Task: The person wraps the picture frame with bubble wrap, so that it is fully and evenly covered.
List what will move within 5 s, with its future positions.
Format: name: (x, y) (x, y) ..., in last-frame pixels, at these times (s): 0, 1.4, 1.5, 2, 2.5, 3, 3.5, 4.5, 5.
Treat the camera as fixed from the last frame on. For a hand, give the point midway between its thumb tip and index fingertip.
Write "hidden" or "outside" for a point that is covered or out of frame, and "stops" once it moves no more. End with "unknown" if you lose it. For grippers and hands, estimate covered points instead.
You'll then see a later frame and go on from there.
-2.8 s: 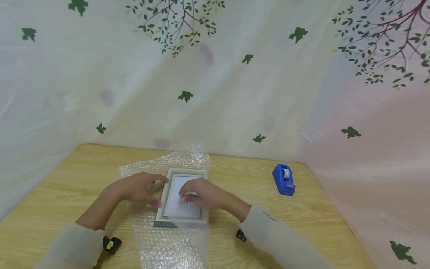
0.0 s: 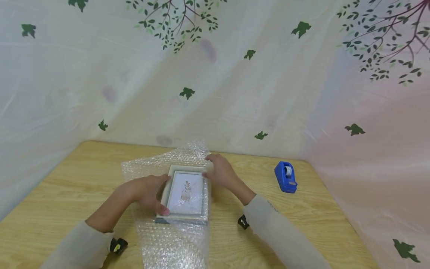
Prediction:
left hand: (170, 194) (171, 194) (171, 194) (171, 194) (171, 194) (172, 190) (153, 165) (138, 161) (163, 155)
right hand: (204, 167) (204, 177) (205, 178) (208, 178) (206, 182) stops

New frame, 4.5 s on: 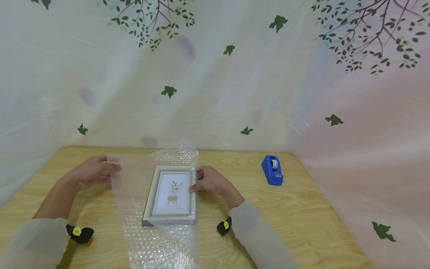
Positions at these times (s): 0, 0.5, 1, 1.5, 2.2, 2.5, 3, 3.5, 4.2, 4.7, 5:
clear bubble wrap sheet: (161, 205) (168, 205) stops
left hand: (121, 164) (147, 157) (169, 160) (176, 167) (181, 180) (181, 182) (181, 181) (179, 176) (152, 184) (155, 185) (157, 185)

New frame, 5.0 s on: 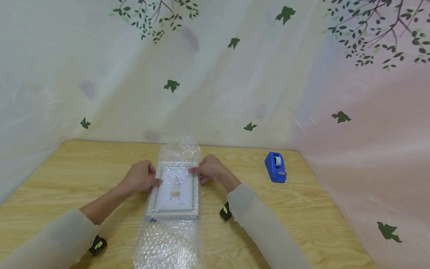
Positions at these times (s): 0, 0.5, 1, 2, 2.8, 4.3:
left hand: (159, 180) (164, 178) (169, 184) (173, 184) stops
right hand: (194, 174) (194, 174) (193, 175) (197, 178) (196, 178) (195, 210)

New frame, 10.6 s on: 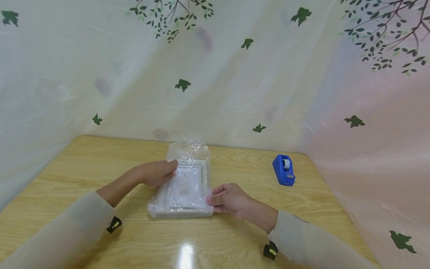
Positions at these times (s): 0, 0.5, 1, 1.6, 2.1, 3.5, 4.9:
left hand: (175, 174) (175, 173) (175, 173) (174, 174) (175, 174) (176, 179) (174, 188)
right hand: (210, 197) (209, 198) (212, 199) (212, 199) (194, 208) (181, 210) (194, 185)

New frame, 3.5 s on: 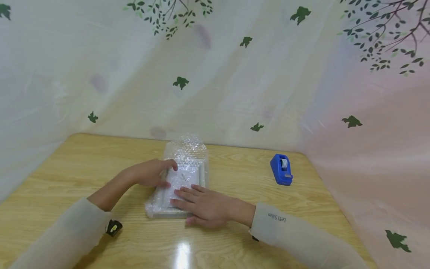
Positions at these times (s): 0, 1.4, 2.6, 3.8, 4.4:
left hand: (174, 178) (171, 188) (172, 187) stops
right hand: (178, 211) (192, 185) (205, 165) (203, 164) (204, 159)

